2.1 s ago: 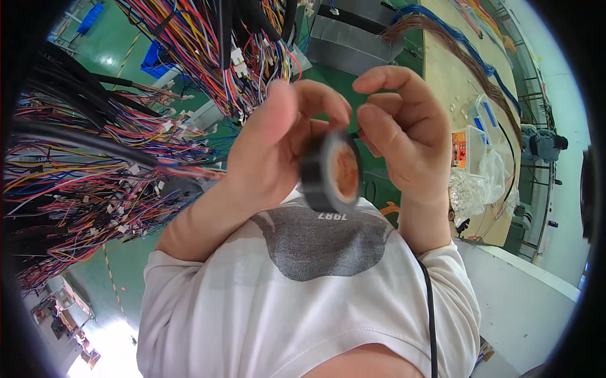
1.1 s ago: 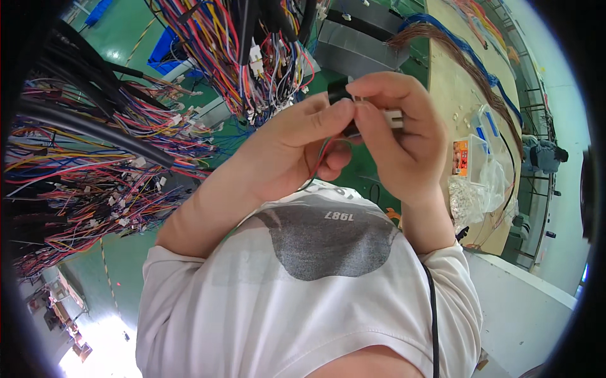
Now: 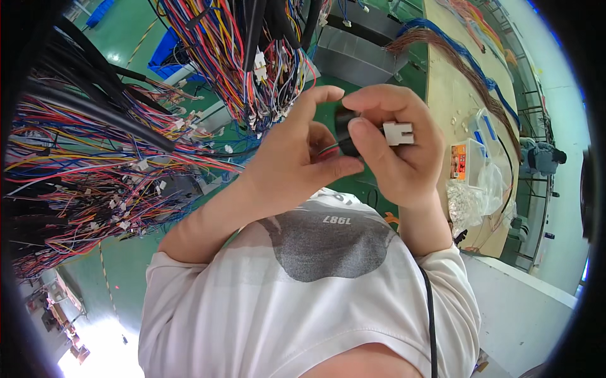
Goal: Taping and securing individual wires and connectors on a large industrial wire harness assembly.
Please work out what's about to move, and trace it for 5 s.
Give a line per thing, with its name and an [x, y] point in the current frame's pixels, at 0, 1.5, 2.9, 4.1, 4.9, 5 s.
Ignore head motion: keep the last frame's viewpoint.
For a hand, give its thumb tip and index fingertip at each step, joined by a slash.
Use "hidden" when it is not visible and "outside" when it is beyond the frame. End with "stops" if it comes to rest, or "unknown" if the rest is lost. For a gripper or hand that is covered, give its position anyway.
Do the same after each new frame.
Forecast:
black electrical tape roll: [348, 129] [362, 154] [328, 113] [374, 128] [357, 106] [358, 112]
red-green wire branch with white connector: [360, 142] [390, 151] [410, 148] [420, 153] [410, 139] [409, 142]
left hand: [359, 157]/[348, 109] [364, 214]/[366, 127] [348, 138]/[362, 85] [386, 163]/[386, 122] [365, 151]/[344, 80] [364, 149]/[343, 76]
right hand: [359, 127]/[356, 100] [431, 123]/[426, 84] [484, 115]/[479, 75] [479, 122]/[472, 66] [485, 120]/[474, 69] [482, 120]/[473, 71]

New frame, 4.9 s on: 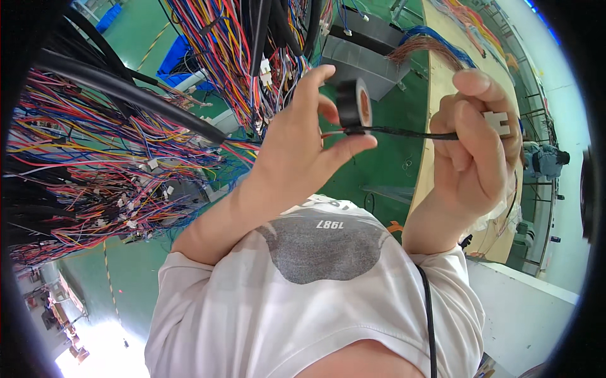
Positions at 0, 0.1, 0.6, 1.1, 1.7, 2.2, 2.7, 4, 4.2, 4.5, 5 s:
black electrical tape roll: [354, 106] [355, 112] [349, 185] [356, 138] [371, 166] [304, 163] [294, 147] [383, 137] [374, 138] [378, 139] [372, 137]
red-green wire branch with white connector: [402, 132] [402, 134] [406, 120] [375, 72] [404, 116] [401, 83] [365, 60] hidden hidden hidden hidden
pink wire branch with white connector: hidden hidden hidden hidden hidden [274, 167] [274, 156] [375, 122] [376, 120] [378, 121] [371, 123]
left hand: [363, 149]/[341, 82] [362, 146]/[340, 79] [344, 170]/[351, 117] [353, 116]/[350, 116] [379, 135]/[373, 137] [387, 100]/[382, 96] [355, 71]/[357, 68] [366, 128]/[377, 113] [362, 133]/[377, 114] [357, 136]/[374, 116] [358, 126]/[368, 116]
right hand: [471, 105]/[456, 59] [468, 106]/[455, 62] [463, 79]/[446, 45] [339, 139]/[354, 107] [378, 163]/[373, 171] [301, 180]/[304, 157] [286, 164]/[290, 145] [383, 151]/[388, 106] [378, 150]/[397, 93] [388, 141]/[410, 87] [371, 135]/[388, 92]

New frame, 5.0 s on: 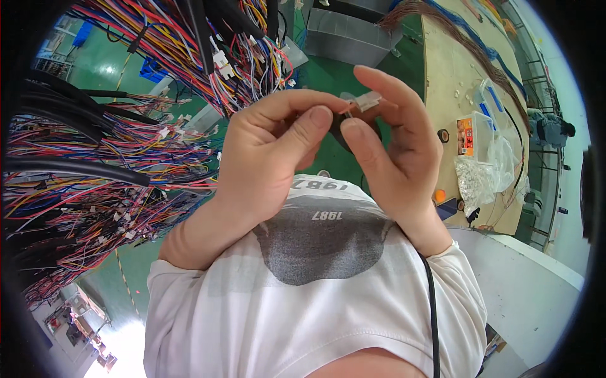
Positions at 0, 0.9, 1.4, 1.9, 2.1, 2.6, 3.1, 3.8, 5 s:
black electrical tape roll: [347, 128] [329, 139] [288, 112] [334, 145] [322, 135] [263, 91] [323, 129] [296, 93] [359, 145]
pink wire branch with white connector: [346, 110] [325, 139] [341, 138] [342, 125] [333, 128] [327, 125] [339, 125] [347, 129] [367, 169]
left hand: [326, 118]/[340, 102] [332, 145]/[319, 110] [318, 122]/[325, 79] [351, 140]/[334, 121] [339, 151]/[324, 101] [253, 89]/[303, 84] [329, 137]/[321, 129] [271, 92]/[327, 89] [344, 197]/[330, 114]
right hand: [346, 125]/[363, 69] [345, 118]/[327, 104] [359, 126]/[350, 80] [353, 117]/[342, 65] [334, 114]/[318, 85] [355, 106]/[347, 77] [360, 121]/[349, 84] [377, 106]/[379, 85] [409, 121]/[415, 38]

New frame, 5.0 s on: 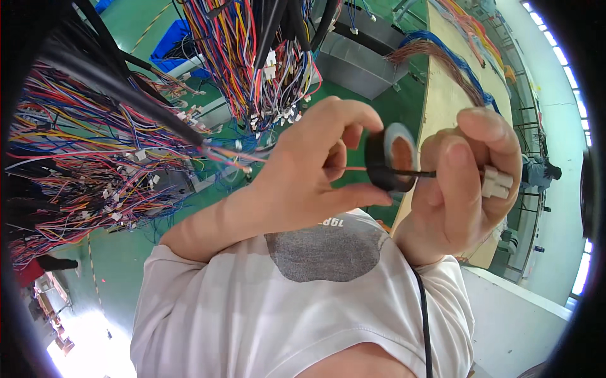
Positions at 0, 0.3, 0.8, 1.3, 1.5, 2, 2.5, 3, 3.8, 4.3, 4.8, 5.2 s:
black electrical tape roll: [392, 158] [343, 125] [372, 179] [352, 137] [365, 142] [278, 173] [273, 177] [394, 167] [388, 179] [405, 147] [411, 141] [368, 155]
pink wire branch with white connector: [407, 173] [399, 171] [400, 147] [328, 97] [349, 94] [387, 67] hidden hidden hidden hidden hidden hidden
red-yellow wire branch with white connector: hidden hidden hidden hidden hidden [368, 164] [374, 166] [406, 167] [371, 180] [373, 140] [356, 116] [352, 138]
left hand: [372, 199]/[374, 130] [364, 161]/[367, 99] [366, 178]/[376, 146] [324, 130]/[320, 116] [337, 121]/[329, 110] [393, 80]/[374, 83] [328, 84]/[328, 58] [352, 170]/[355, 164] [353, 179]/[359, 169] [370, 157]/[371, 152] [352, 145]/[357, 106] [344, 147]/[356, 131]
right hand: [449, 141]/[460, 93] [453, 145]/[471, 96] [448, 129]/[445, 76] [331, 136]/[335, 117] [340, 145]/[341, 138] [270, 187]/[274, 176] [263, 185]/[268, 179] [398, 143]/[378, 167] [370, 194]/[377, 183] [387, 151]/[388, 139] [421, 135]/[403, 123] [370, 165]/[377, 118]

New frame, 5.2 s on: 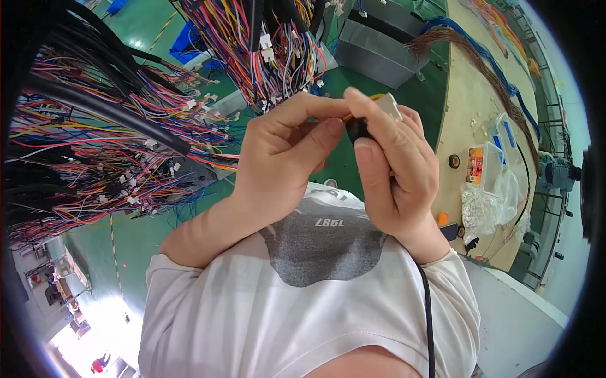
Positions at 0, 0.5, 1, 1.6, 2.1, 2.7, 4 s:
black electrical tape roll: [361, 131] [372, 145] [322, 175] [311, 169] [290, 126] [308, 161] [299, 188]
red-yellow wire branch with white connector: [350, 116] [363, 120] [315, 149] [295, 170] [299, 148] [289, 144] [314, 159]
left hand: [337, 123]/[351, 107] [344, 141]/[356, 119] [315, 147]/[314, 150] [313, 177]/[307, 172] [318, 156]/[310, 119] [311, 160]/[302, 147] [311, 178]/[298, 159]
right hand: [365, 143]/[368, 89] [358, 138]/[394, 76] [337, 159]/[327, 145] [321, 155]/[312, 144] [323, 149]/[316, 116] [316, 134]/[300, 115] [309, 152]/[290, 145]

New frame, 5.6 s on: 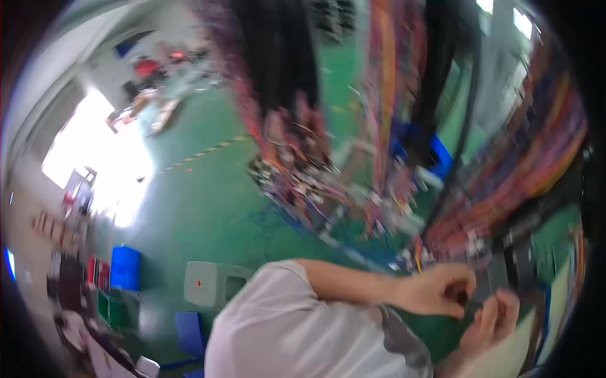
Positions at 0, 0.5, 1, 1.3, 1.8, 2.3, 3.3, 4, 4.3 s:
black electrical tape roll: hidden [437, 242] [448, 252] [434, 250] [442, 268] [444, 274] hidden [401, 260] [402, 262]
red-yellow wire branch with white connector: hidden [463, 273] [467, 273] [470, 265] [467, 246] [465, 246] [481, 293] [491, 276] [488, 267]
left hand: [458, 316]/[467, 298] [451, 267]/[456, 245] [450, 279]/[453, 243] [451, 247]/[450, 245] [447, 253]/[447, 254] [444, 258]/[443, 259] [463, 288]/[470, 282] [483, 283]/[482, 276] [481, 273]/[482, 265]
right hand: [495, 300]/[497, 298] [493, 269]/[495, 265] [491, 262]/[495, 256] [497, 260]/[496, 255] [520, 240]/[496, 214] [434, 273]/[450, 259] [401, 305]/[399, 309] [414, 258]/[406, 253] [414, 259]/[408, 257]

